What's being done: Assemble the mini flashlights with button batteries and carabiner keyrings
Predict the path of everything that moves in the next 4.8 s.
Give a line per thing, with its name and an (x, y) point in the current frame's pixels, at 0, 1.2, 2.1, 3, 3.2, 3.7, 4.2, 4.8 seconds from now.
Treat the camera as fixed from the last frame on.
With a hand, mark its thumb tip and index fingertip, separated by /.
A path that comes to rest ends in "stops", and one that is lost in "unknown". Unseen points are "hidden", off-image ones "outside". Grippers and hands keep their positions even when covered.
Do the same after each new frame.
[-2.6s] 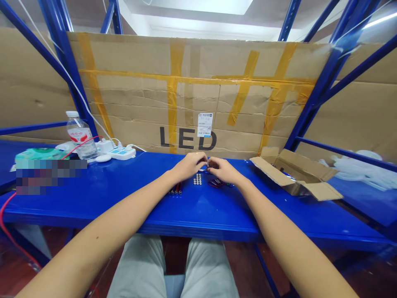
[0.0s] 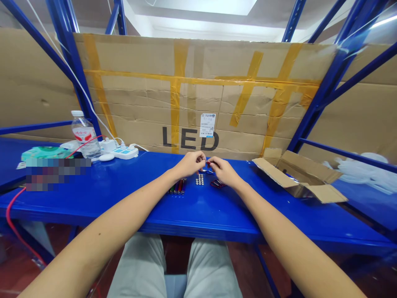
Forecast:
red mini flashlight: (208, 161) (209, 164) (209, 163) (216, 168) (217, 169) (212, 165) (206, 159) (202, 156)
left hand: (204, 164)/(206, 163) (205, 164)/(205, 166) (205, 164)/(206, 165) (212, 168)/(213, 170) (213, 168)/(213, 170) (212, 177)/(217, 159) (209, 170)/(208, 153) (210, 162)/(203, 153)
right hand: (209, 164)/(207, 165) (209, 164)/(210, 166) (210, 164)/(212, 172) (215, 170)/(216, 172) (216, 170)/(217, 172) (211, 159)/(210, 161) (214, 164)/(216, 168) (214, 188)/(216, 188)

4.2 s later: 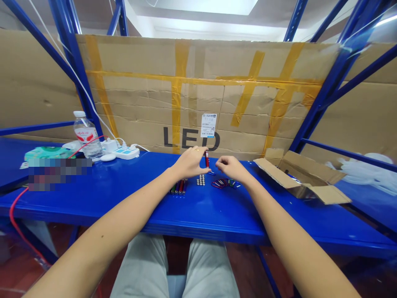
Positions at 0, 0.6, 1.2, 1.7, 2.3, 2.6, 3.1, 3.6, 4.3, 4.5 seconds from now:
red mini flashlight: (207, 160) (203, 156) (213, 167) (208, 160) (206, 161) (207, 159) (204, 157) (209, 158) (213, 161) (213, 159)
carabiner keyring: hidden (212, 180) (218, 172) (213, 170) (212, 169) (211, 170) hidden hidden hidden hidden
left hand: (210, 170)/(208, 153) (210, 163)/(204, 154) (216, 177)/(217, 158) (211, 170)/(213, 152) (210, 170)/(209, 152) (212, 170)/(209, 151) (210, 164)/(205, 149) (210, 166)/(212, 154) (211, 169)/(210, 159) (210, 165)/(209, 159)
right hand: (215, 165)/(216, 169) (214, 188)/(216, 188) (212, 162)/(216, 164) (212, 170)/(214, 171) (211, 174)/(206, 163) (209, 172)/(205, 164) (209, 167)/(204, 167) (215, 161)/(212, 161) stops

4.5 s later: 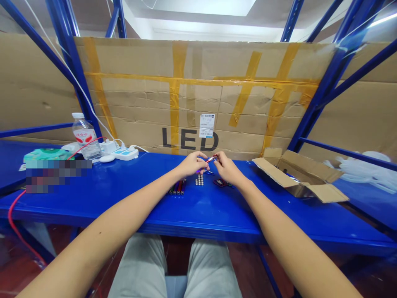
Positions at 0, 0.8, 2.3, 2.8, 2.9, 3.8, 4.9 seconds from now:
left hand: (209, 165)/(207, 159) (188, 139)/(203, 147) (184, 138)/(201, 148) stops
right hand: (215, 160)/(213, 158) (208, 164)/(211, 166) (211, 166)/(211, 169) (212, 166)/(211, 168) (211, 165)/(211, 168) (216, 162)/(215, 165) (220, 161)/(220, 166)

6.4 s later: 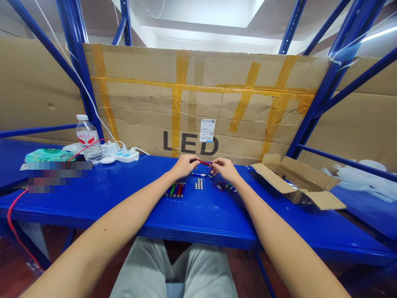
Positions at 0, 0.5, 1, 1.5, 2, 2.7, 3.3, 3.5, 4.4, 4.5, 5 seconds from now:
red mini flashlight: (205, 163) (205, 164) (202, 170) (201, 174) stops
blue mini flashlight: (183, 190) (183, 190) (183, 190) (183, 190) (183, 190) (183, 190) (184, 190) (189, 192) (215, 169) stops
carabiner keyring: (213, 168) (214, 165) (210, 172) (209, 175) stops
left hand: (200, 162)/(202, 163) (199, 162)/(201, 163) (196, 168)/(198, 168) (196, 172)/(198, 172) (198, 175)/(199, 175) (186, 176)/(187, 178) (185, 182)/(185, 183) (186, 181)/(187, 182) (201, 180)/(200, 180) (200, 181)/(200, 181) (187, 176)/(190, 176)
right hand: (212, 164)/(211, 164) (216, 162)/(217, 162) (216, 171)/(211, 171) (211, 177)/(210, 175) (208, 177)/(206, 174) (200, 179)/(197, 182) (186, 190)/(184, 192) (187, 200)/(191, 200) (214, 173)/(215, 169) (215, 173)/(215, 169) (214, 175)/(211, 169)

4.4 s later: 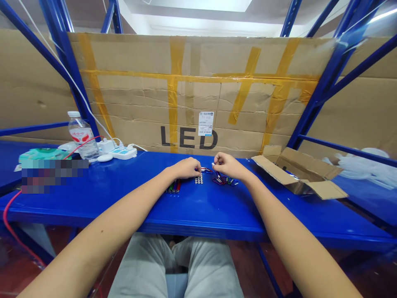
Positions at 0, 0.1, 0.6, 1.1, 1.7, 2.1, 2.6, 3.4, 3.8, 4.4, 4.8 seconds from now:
left hand: (201, 175)/(200, 175) (200, 175)/(199, 176) (186, 171)/(189, 172) (185, 175)/(186, 173) (185, 170)/(186, 171) (207, 167)/(210, 169) (191, 165)/(195, 168) (187, 174)/(187, 175) (207, 162)/(211, 162) (197, 169)/(197, 170) (193, 175)/(193, 175)
right hand: (214, 167)/(215, 163) (214, 167)/(215, 163) (213, 169)/(211, 164) (210, 172)/(210, 169) (209, 174)/(207, 172) (208, 173)/(207, 173) (209, 175)/(206, 172) (209, 173)/(206, 172) (210, 167)/(207, 167) stops

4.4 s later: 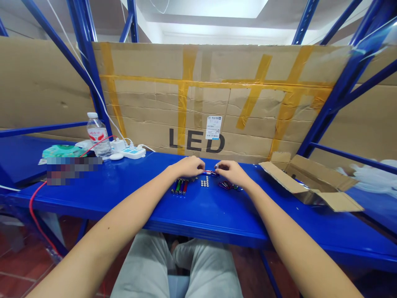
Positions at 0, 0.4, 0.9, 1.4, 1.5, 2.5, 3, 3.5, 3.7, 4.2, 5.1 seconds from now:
left hand: (203, 171)/(203, 173) (199, 177)/(199, 177) (193, 178)/(194, 178) (210, 164)/(212, 165) (212, 165)/(216, 166) (198, 172)/(198, 174) (192, 178)/(193, 178) (208, 168)/(207, 170) (209, 165)/(209, 167) (210, 166)/(212, 168) (212, 164)/(214, 167)
right hand: (216, 170)/(216, 171) (216, 171)/(215, 172) (215, 172)/(215, 173) (213, 172)/(213, 173) (213, 172)/(213, 173) (215, 171)/(213, 171) (214, 171)/(212, 171) (212, 170)/(207, 170) (213, 168)/(209, 165) (215, 165)/(215, 173) (213, 168)/(214, 166)

